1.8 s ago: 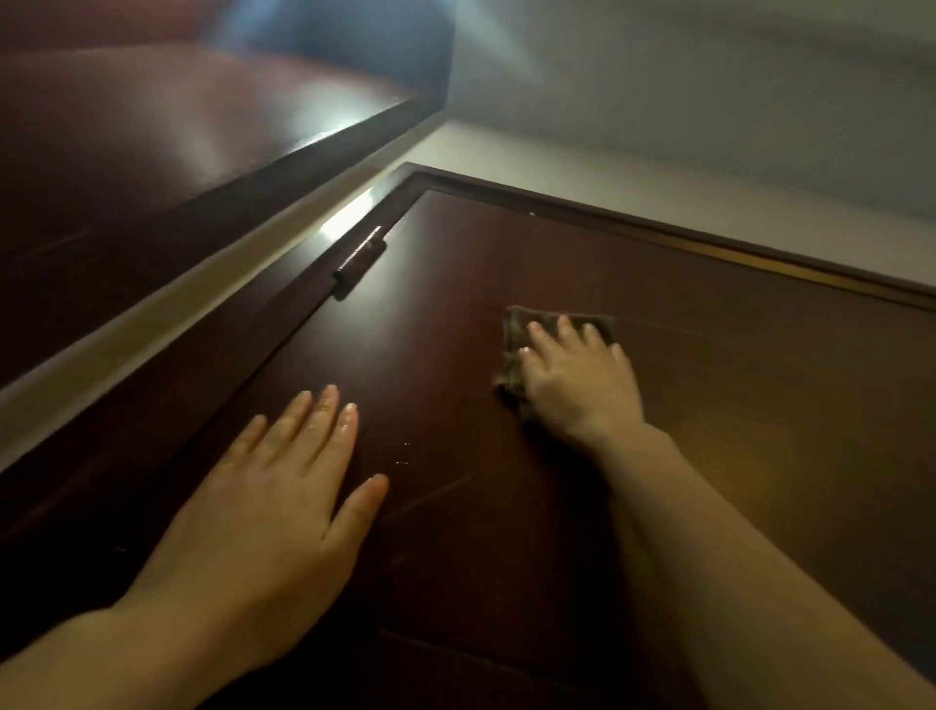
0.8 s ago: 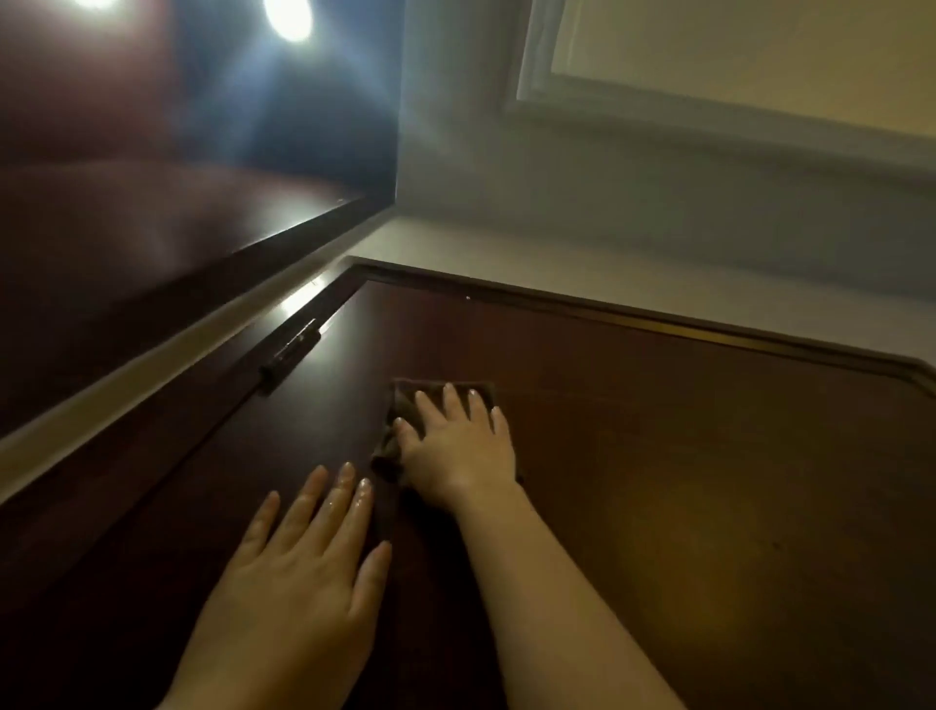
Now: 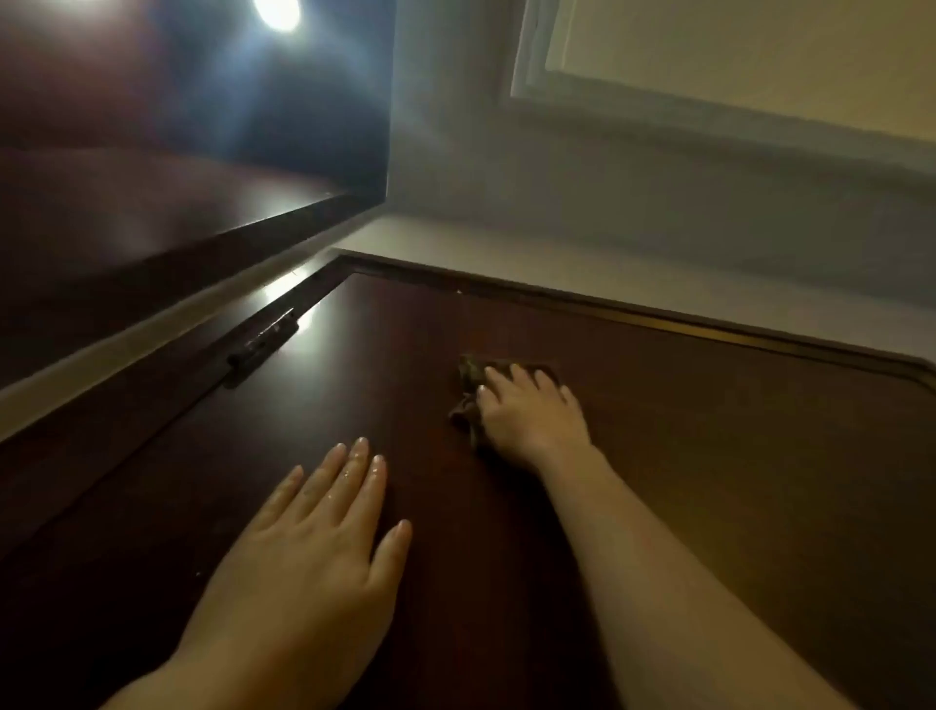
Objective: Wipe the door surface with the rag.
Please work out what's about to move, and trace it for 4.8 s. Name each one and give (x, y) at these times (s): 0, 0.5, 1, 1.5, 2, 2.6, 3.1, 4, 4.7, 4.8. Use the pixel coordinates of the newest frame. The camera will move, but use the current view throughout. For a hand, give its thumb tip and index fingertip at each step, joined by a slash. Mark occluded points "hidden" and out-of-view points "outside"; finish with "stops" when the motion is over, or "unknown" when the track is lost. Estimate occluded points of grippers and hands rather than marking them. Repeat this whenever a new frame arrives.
folded brown rag: (509, 401) (521, 413) (566, 420) (570, 432) (720, 462) (643, 446) (730, 451) (749, 443) (817, 461) (780, 457)
left hand: (399, 542)/(392, 409) (397, 557)/(407, 433) (533, 503)/(515, 430) (572, 534)/(521, 437) (573, 571)/(521, 456) (540, 516)/(511, 436) (583, 506)/(513, 437) (593, 504)/(521, 431) (672, 540)/(570, 438) (740, 606)/(607, 455)
right hand: (481, 382)/(483, 363) (492, 397)/(495, 371) (536, 413)/(539, 385) (534, 427)/(538, 393) (686, 447)/(686, 421) (612, 440)/(607, 407) (696, 442)/(692, 414) (716, 431)/(711, 409) (788, 445)/(780, 423) (749, 443)/(739, 416)

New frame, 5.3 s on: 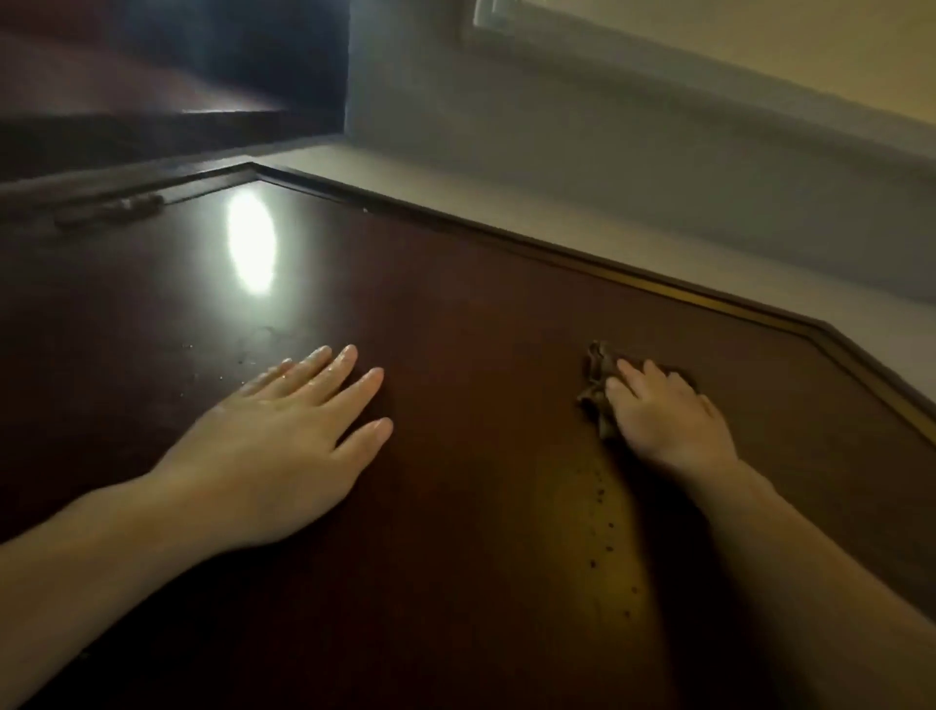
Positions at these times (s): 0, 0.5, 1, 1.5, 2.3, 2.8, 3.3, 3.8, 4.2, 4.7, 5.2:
folded brown rag: (639, 392) (590, 397) (748, 456) (682, 462) (801, 539) (813, 543) (916, 582) (915, 587) (792, 591) outside outside
left hand: (395, 412)/(368, 345) (407, 424)/(389, 358) (597, 498)/(542, 413) (636, 533)/(556, 433) (614, 546)/(526, 468) unknown
right hand: (607, 377)/(613, 359) (551, 385)/(557, 357) (710, 436)/(713, 406) (663, 441)/(653, 401) (768, 522)/(757, 468) (772, 528)/(765, 473) (873, 563)/(862, 509) (878, 575)/(854, 512) (743, 579)/(730, 499) outside outside

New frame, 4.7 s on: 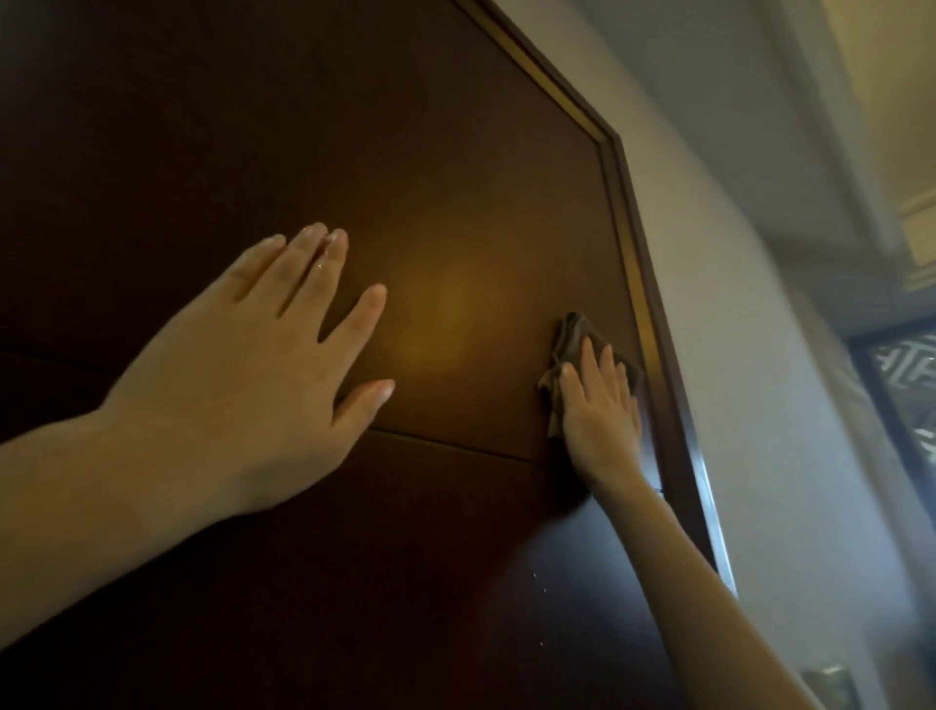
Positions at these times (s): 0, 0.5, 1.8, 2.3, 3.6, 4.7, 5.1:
folded brown rag: (588, 378) (577, 389) (610, 483) (432, 496) (110, 233) outside hidden
left hand: (371, 366)/(330, 310) (466, 404)/(465, 297) (480, 448)/(472, 354) (349, 425)/(330, 320) unknown
right hand: (562, 361)/(582, 329) (559, 381)/(570, 334) (599, 487)/(606, 417) (390, 535)/(400, 440) outside/(74, 141) unknown

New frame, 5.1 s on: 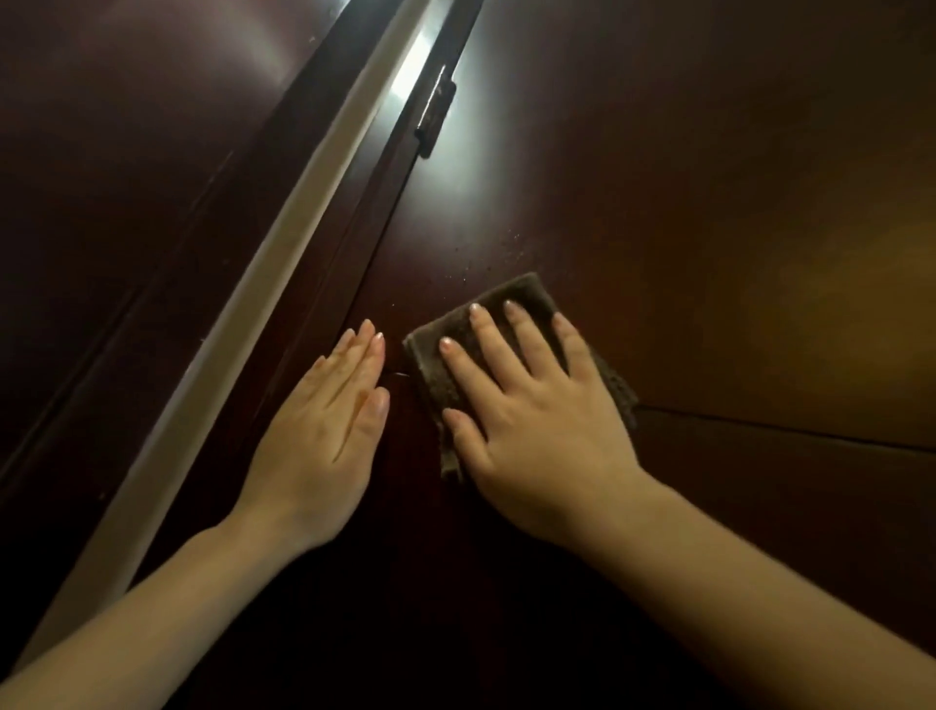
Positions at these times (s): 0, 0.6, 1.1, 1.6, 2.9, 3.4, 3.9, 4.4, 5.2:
folded brown rag: (507, 375) (469, 291) (620, 219) (459, 478) (360, 579) (333, 495) (442, 476) (435, 489) (510, 608)
left hand: (387, 390)/(383, 326) (379, 392)/(370, 324) (367, 399)/(364, 319) (382, 439)/(385, 370) (420, 615)/(399, 499) (380, 518)/(358, 425) (488, 505)/(481, 417) (481, 511)/(460, 420) (574, 649)/(560, 521)
right hand: (450, 407)/(451, 347) (414, 302)/(412, 241) (566, 228)/(578, 173) (381, 561)/(396, 466) (644, 496)/(617, 391) (639, 488)/(615, 387) stops

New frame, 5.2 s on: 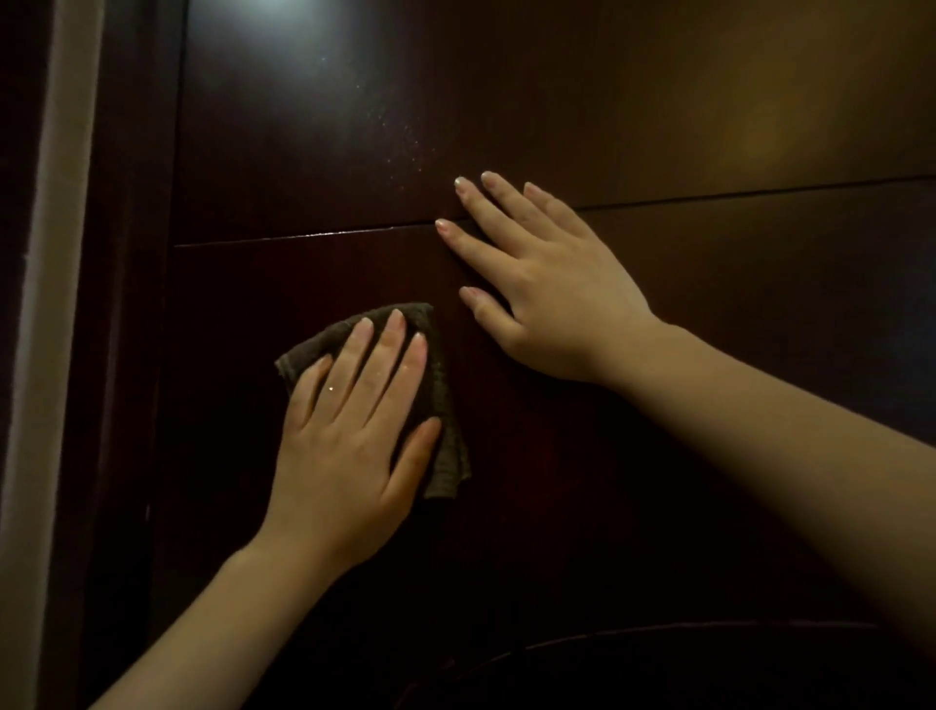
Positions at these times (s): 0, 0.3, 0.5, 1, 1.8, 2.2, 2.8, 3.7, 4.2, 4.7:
folded brown rag: (380, 398) (447, 419) (420, 389) (406, 379) (592, 411) (578, 343) (645, 392) (724, 387) (826, 466) (861, 457)
left hand: (431, 411)/(411, 329) (503, 431)/(477, 349) (473, 403)/(455, 323) (460, 395)/(447, 316) (656, 451)/(673, 359) (651, 370)/(650, 285) (726, 428)/(720, 337) (810, 401)/(777, 312) (902, 492)/(867, 394) outside/(903, 375)
right hand: (462, 283)/(440, 209) (462, 283)/(440, 208) (473, 282)/(443, 212) (581, 245)/(547, 164) (754, 210)/(739, 126) (756, 209)/(746, 123) (760, 209)/(745, 124) (910, 232)/(870, 129) (934, 229)/(888, 124) outside/(902, 139)

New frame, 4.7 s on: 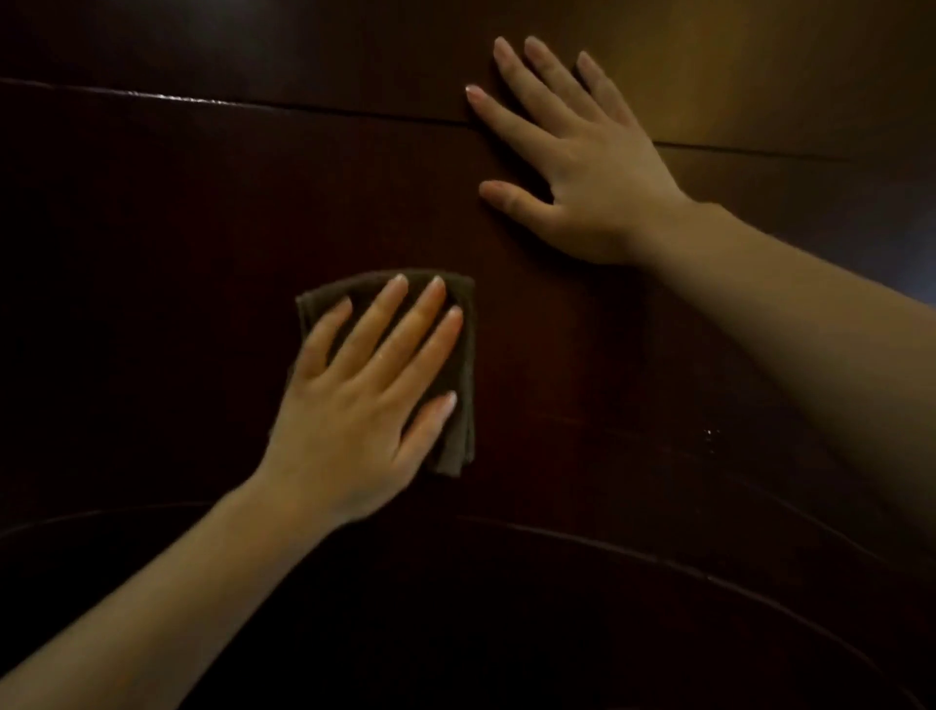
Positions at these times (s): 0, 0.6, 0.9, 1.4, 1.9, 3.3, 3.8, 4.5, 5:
folded brown rag: (385, 369) (495, 426) (549, 455) (596, 451) (689, 446) (847, 620) (823, 632) outside outside
left hand: (446, 387)/(444, 304) (556, 453)/(559, 372) (610, 482)/(612, 398) (661, 484)/(663, 397) (747, 483)/(756, 402) (908, 682)/(929, 595) (886, 699)/(893, 611) outside outside/(796, 699)
right hand: (485, 184)/(473, 81) (637, 241)/(637, 143) (715, 267)/(729, 180) (740, 298)/(748, 210) (783, 306)/(797, 210) (863, 327)/(888, 257) (854, 433)/(882, 353) (860, 438)/(885, 367) (826, 440)/(867, 367)

